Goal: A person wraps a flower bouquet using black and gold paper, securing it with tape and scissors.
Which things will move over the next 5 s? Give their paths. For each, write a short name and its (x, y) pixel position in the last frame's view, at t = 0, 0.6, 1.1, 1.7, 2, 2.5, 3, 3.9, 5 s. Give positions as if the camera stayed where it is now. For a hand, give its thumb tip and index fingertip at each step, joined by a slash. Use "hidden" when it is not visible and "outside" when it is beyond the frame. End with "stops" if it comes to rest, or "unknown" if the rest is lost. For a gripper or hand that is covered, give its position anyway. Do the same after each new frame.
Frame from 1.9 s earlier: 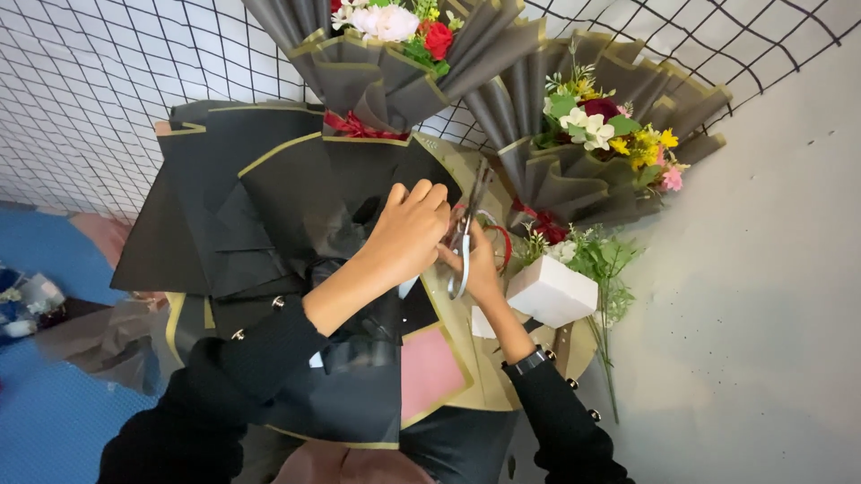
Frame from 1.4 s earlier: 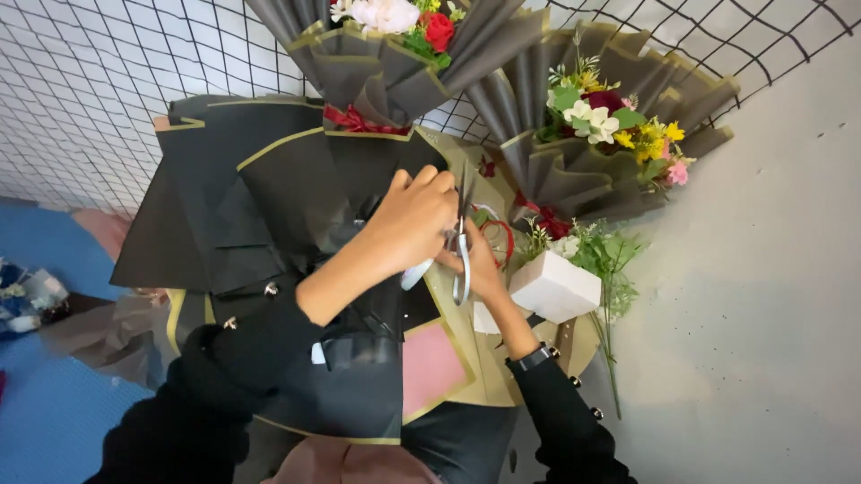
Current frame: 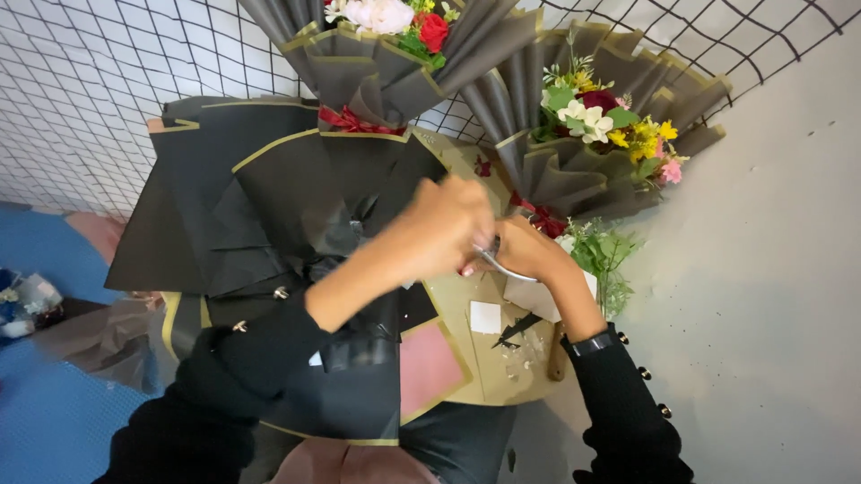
silver metal scissors: (490, 255) (463, 239) (457, 238) (461, 240) (471, 243) (480, 251) (495, 237) (473, 241) (486, 253)
clear tape roll: (412, 278) (421, 257) (419, 256) (422, 255) (427, 258) (428, 264) (432, 261) (430, 262) (427, 271)
left hand: (471, 251)/(465, 251) (581, 361)/(588, 349) (590, 339)/(587, 338) (571, 364)/(596, 313) (412, 211)/(411, 195) (449, 239)/(438, 198) (447, 231)/(447, 193) (436, 206)/(448, 187) (456, 196)/(453, 194)
right hand: (474, 276)/(483, 256) (461, 275)/(465, 247) (456, 277)/(462, 249) (457, 274)/(466, 251) (464, 281)/(472, 253) (469, 282)/(478, 263) (462, 262)/(474, 230) (448, 279)/(464, 231) (482, 295)/(479, 258)

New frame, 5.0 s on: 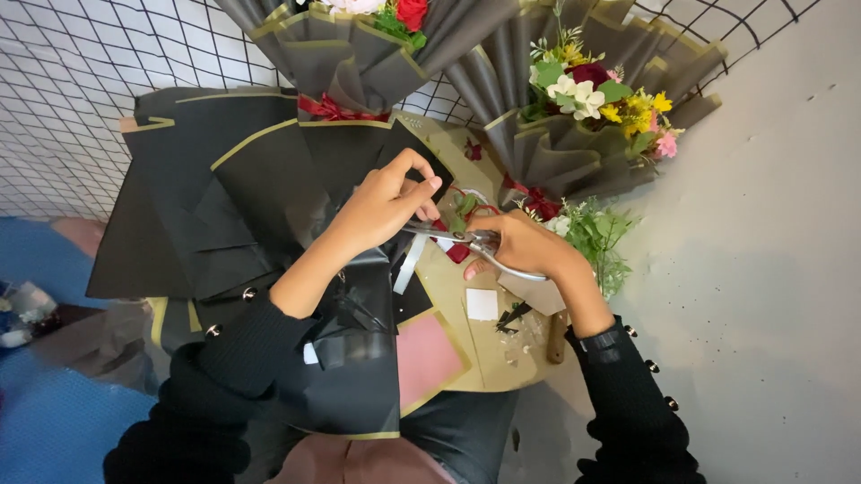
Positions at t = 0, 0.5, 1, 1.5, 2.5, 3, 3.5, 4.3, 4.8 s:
silver metal scissors: (471, 241) (461, 227) (454, 234) (446, 237) (464, 243) (467, 240) (445, 235) (472, 252) (475, 258)
clear tape roll: (409, 263) (409, 250) (407, 258) (404, 260) (408, 259) (407, 252) (409, 265) (417, 274) (422, 275)
left hand: (433, 184)/(431, 182) (587, 376)/(641, 367) (583, 343)/(655, 358) (607, 345)/(640, 368) (413, 233)/(393, 188) (411, 230)/(401, 191) (420, 234)/(410, 198) (411, 218)/(414, 193) (419, 216)/(423, 196)
right hand: (468, 284)/(464, 246) (465, 267)/(462, 237) (452, 279)/(454, 243) (445, 280)/(444, 245) (458, 279)/(459, 250) (444, 267)/(451, 233) (410, 259)/(434, 226) (468, 298)/(478, 258) (467, 302)/(477, 264)

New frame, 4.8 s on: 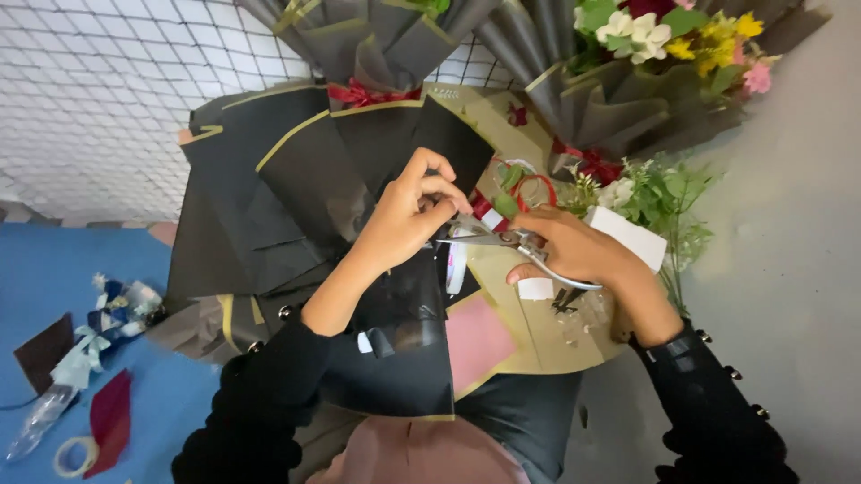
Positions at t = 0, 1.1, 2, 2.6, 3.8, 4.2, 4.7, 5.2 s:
silver metal scissors: (514, 241) (520, 236) (516, 239) (507, 231) (502, 233) (502, 226) (505, 231) (490, 229)
left hand: (448, 203)/(449, 181) (463, 216)/(468, 186) (457, 210)/(462, 185) (689, 410)/(739, 388) (655, 383)/(745, 370) (440, 246)/(435, 238) (452, 225)/(460, 220) (452, 235)/(462, 230)
right hand: (508, 289)/(517, 247) (517, 283)/(526, 242) (511, 284)/(515, 248) (508, 276)/(517, 240) (503, 282)/(497, 239) (503, 264)/(506, 236) (489, 266)/(498, 225) (446, 260)/(472, 221)

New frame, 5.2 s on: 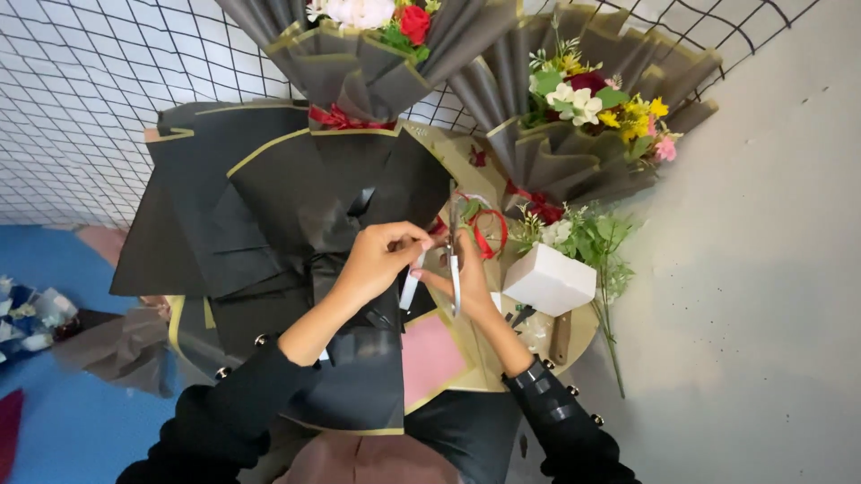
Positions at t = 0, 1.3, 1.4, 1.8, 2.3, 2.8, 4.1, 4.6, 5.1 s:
silver metal scissors: (453, 247) (462, 265) (465, 267) (466, 279) (472, 299) (473, 288) (459, 272) stops
clear tape roll: (412, 281) (409, 272) (411, 273) (425, 257) (431, 267) (421, 317) (419, 327) stops
left hand: (420, 250)/(429, 245) (412, 231)/(425, 231) (416, 237)/(426, 220) (418, 284)/(421, 236) (421, 287)/(428, 240) (454, 360)/(459, 292) (350, 311)/(355, 275) (365, 318)/(368, 287) (366, 320)/(369, 289)
right hand: (411, 274)/(437, 239) (457, 305)/(471, 275) (459, 305)/(472, 278) (453, 306)/(468, 292) (461, 316)/(470, 313) (474, 312)/(492, 296) (395, 255)/(396, 249) (360, 246)/(358, 231) (358, 248)/(357, 233)

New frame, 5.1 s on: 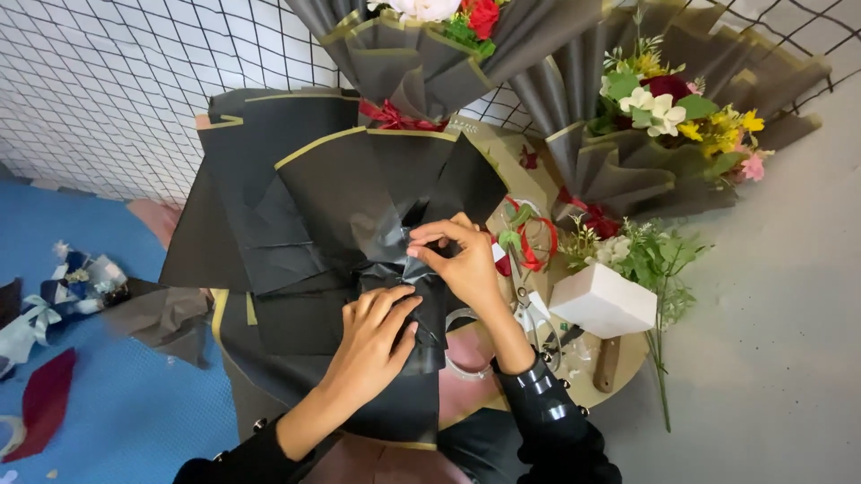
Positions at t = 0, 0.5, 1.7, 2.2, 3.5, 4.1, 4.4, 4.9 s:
left hand: (413, 329)/(419, 298) (413, 329)/(418, 296) (415, 328)/(419, 297) (417, 330)/(419, 299) (418, 330)/(420, 299) (421, 325)/(424, 301) (419, 325)/(424, 302) (405, 301)/(410, 277)
right hand: (411, 255)/(412, 239) (410, 259)/(414, 239) (425, 260)/(425, 242) (423, 265)/(422, 247) (416, 263)/(417, 243) (409, 262)/(413, 237) (418, 246)/(441, 206) (416, 235)/(445, 196)

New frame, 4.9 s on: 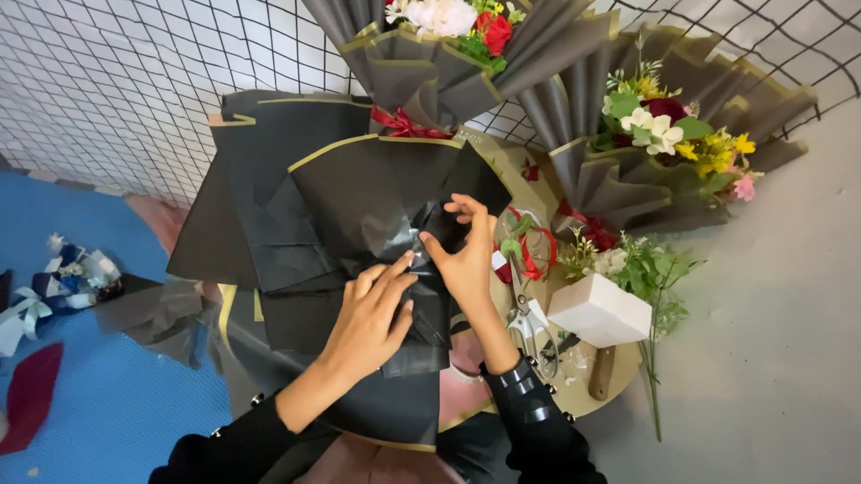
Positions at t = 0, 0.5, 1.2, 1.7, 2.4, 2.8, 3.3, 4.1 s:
black-wrapped bouquet with pink lily and roses: (401, 234) (403, 230) (404, 232) (405, 233) (404, 235) (401, 233) (426, 221) (516, 194)
left hand: (411, 301)/(417, 277) (401, 284)/(409, 267) (402, 259)/(402, 218) (404, 260)/(404, 218) (410, 267)/(420, 250) (410, 264)/(413, 225) (401, 317)/(385, 282) (446, 302)/(436, 237)
right hand: (423, 237)/(452, 199) (430, 233)/(427, 229) (422, 235)/(413, 232) (425, 241)/(414, 232) (440, 305)/(488, 273) (432, 302)/(464, 262) (448, 316)/(483, 265) (454, 299)/(511, 286)

